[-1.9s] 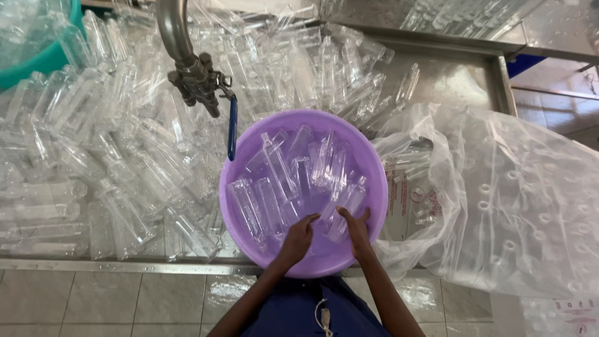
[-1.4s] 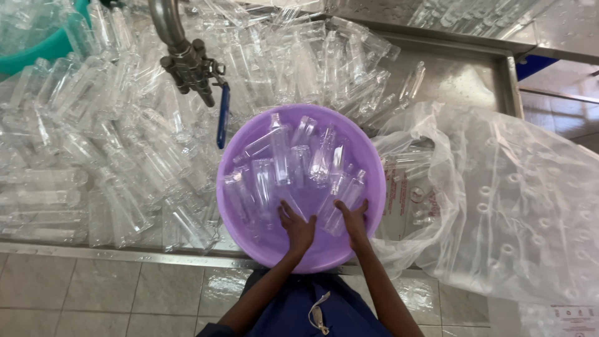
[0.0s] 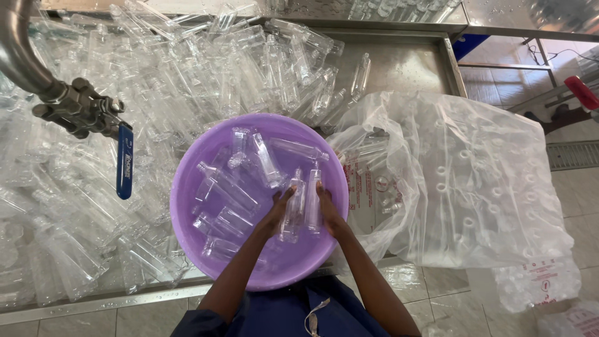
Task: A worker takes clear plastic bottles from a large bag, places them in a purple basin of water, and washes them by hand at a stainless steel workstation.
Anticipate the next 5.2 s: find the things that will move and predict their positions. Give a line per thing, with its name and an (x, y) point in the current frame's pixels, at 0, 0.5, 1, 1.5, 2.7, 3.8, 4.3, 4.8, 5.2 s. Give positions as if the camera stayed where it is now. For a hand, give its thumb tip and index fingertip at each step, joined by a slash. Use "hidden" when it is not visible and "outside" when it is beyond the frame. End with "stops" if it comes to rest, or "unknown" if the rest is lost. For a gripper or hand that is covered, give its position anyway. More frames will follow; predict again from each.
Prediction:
bunch of clear plastic bottles: (302, 204) (295, 204) (283, 193) (277, 191) (277, 197) (279, 196) (280, 197) (284, 201) (297, 231)
left hand: (294, 183)/(281, 190) (291, 183)/(274, 192) (279, 184)/(252, 192) (256, 186)/(243, 188) (250, 176)/(237, 176) (262, 176)/(246, 174) (269, 176)/(251, 172) (273, 189)/(256, 188) (291, 212)/(266, 214)
right hand: (316, 178)/(326, 186) (296, 180)/(309, 176) (281, 181)/(304, 160) (272, 180)/(295, 160) (279, 184)/(298, 171) (273, 187)/(292, 174) (269, 188)/(289, 175) (308, 197)/(296, 176) (302, 210)/(314, 195)

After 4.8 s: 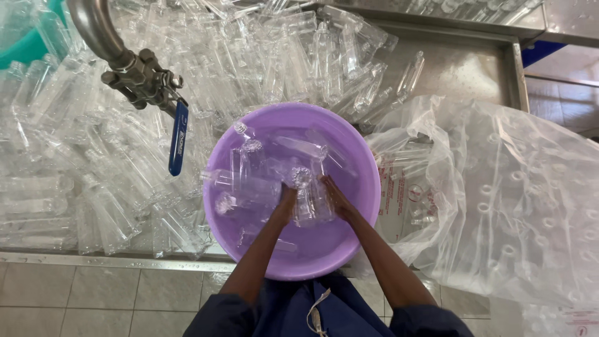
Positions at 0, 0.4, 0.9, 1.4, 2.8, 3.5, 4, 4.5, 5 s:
bunch of clear plastic bottles: (310, 198) (320, 233) (309, 214) (294, 230) (281, 241) (291, 233) (298, 225) (289, 200) hidden
left hand: (300, 183)/(283, 180) (318, 214)/(291, 209) (305, 194)/(306, 189) (289, 241)/(315, 244) (264, 194)/(265, 188) (229, 214)/(233, 207) unknown
right hand: (335, 197)/(325, 174) (329, 213)/(343, 198) (320, 202)/(319, 194) (323, 246)/(316, 241) (295, 198)/(294, 190) (346, 213)/(314, 219) (337, 217)/(325, 212) (337, 181)/(334, 184) (256, 79)/(272, 31)

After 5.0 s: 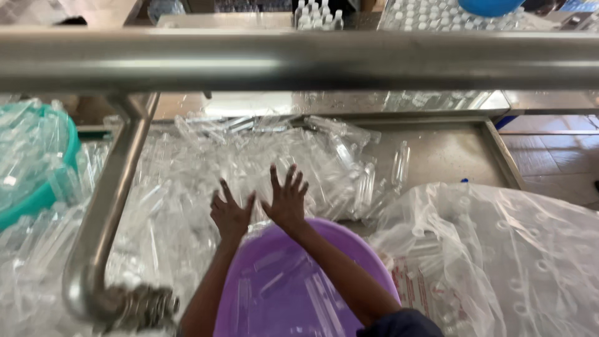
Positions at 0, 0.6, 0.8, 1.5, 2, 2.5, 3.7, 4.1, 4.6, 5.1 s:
bunch of clear plastic bottles: hidden hidden hidden (316, 299) (316, 299) (316, 299) (294, 306) (296, 300) (312, 304) (306, 319)
left hand: (256, 195)/(221, 180) (284, 180)/(262, 158) (274, 178)/(249, 158) (260, 336)/(251, 313) outside outside outside/(270, 333) outside/(277, 311) outside/(287, 290) (274, 311)/(296, 294)
right hand: (260, 204)/(272, 164) (313, 184)/(336, 155) (310, 186)/(336, 160) (353, 289)/(367, 270) (338, 278)/(345, 262) (362, 296)/(347, 280) (312, 288)/(332, 252) (312, 292)/(334, 256) (319, 291)/(339, 253) (319, 299)/(346, 257)

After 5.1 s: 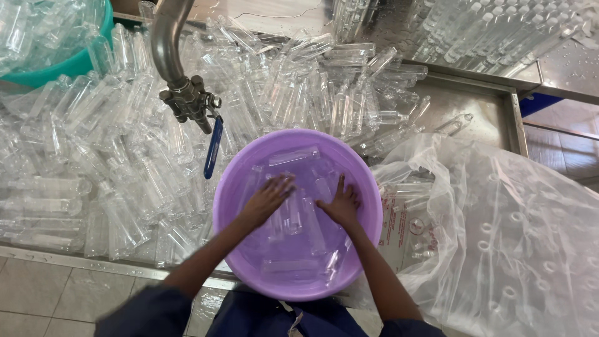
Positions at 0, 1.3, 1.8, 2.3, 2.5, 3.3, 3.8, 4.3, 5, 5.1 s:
bunch of clear plastic bottles: (299, 211) (298, 189) (298, 193) (299, 193) (298, 192) (299, 192) (292, 199) (303, 210) (308, 248) (305, 229)
left hand: (273, 200)/(296, 187) (293, 200)/(274, 178) (286, 194)/(280, 179) (288, 200)/(278, 180) (282, 195)/(279, 179) (294, 202)/(277, 177) (287, 200)/(272, 185) (289, 200)/(289, 194) (293, 229)/(285, 225) (297, 214)/(285, 213)
right hand: (313, 202)/(344, 174) (318, 191)/(324, 176) (301, 195)/(326, 178) (304, 194)/(328, 178) (301, 192)/(327, 176) (316, 194)/(327, 178) (305, 205)/(308, 192) (314, 199)/(327, 184) (328, 231)/(331, 223) (323, 220)/(319, 216)

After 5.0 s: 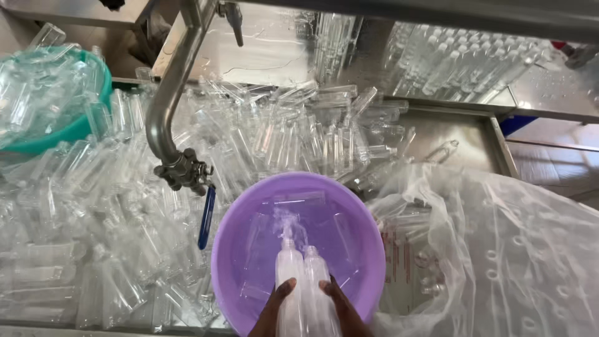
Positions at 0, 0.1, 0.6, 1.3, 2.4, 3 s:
bunch of clear plastic bottles: (304, 292) (300, 271) (303, 271) (301, 284) (303, 287) (300, 277)
left hand: (288, 274)/(280, 268) (290, 257)/(279, 255) (289, 265)/(286, 255) (282, 261)/(285, 261) (281, 260)/(287, 256) (274, 261)/(279, 243)
right hand: (323, 272)/(326, 261) (317, 260)/(314, 254) (318, 257)/(314, 265) (318, 264)/(314, 259) (333, 272)/(323, 269) (336, 297)/(333, 273)

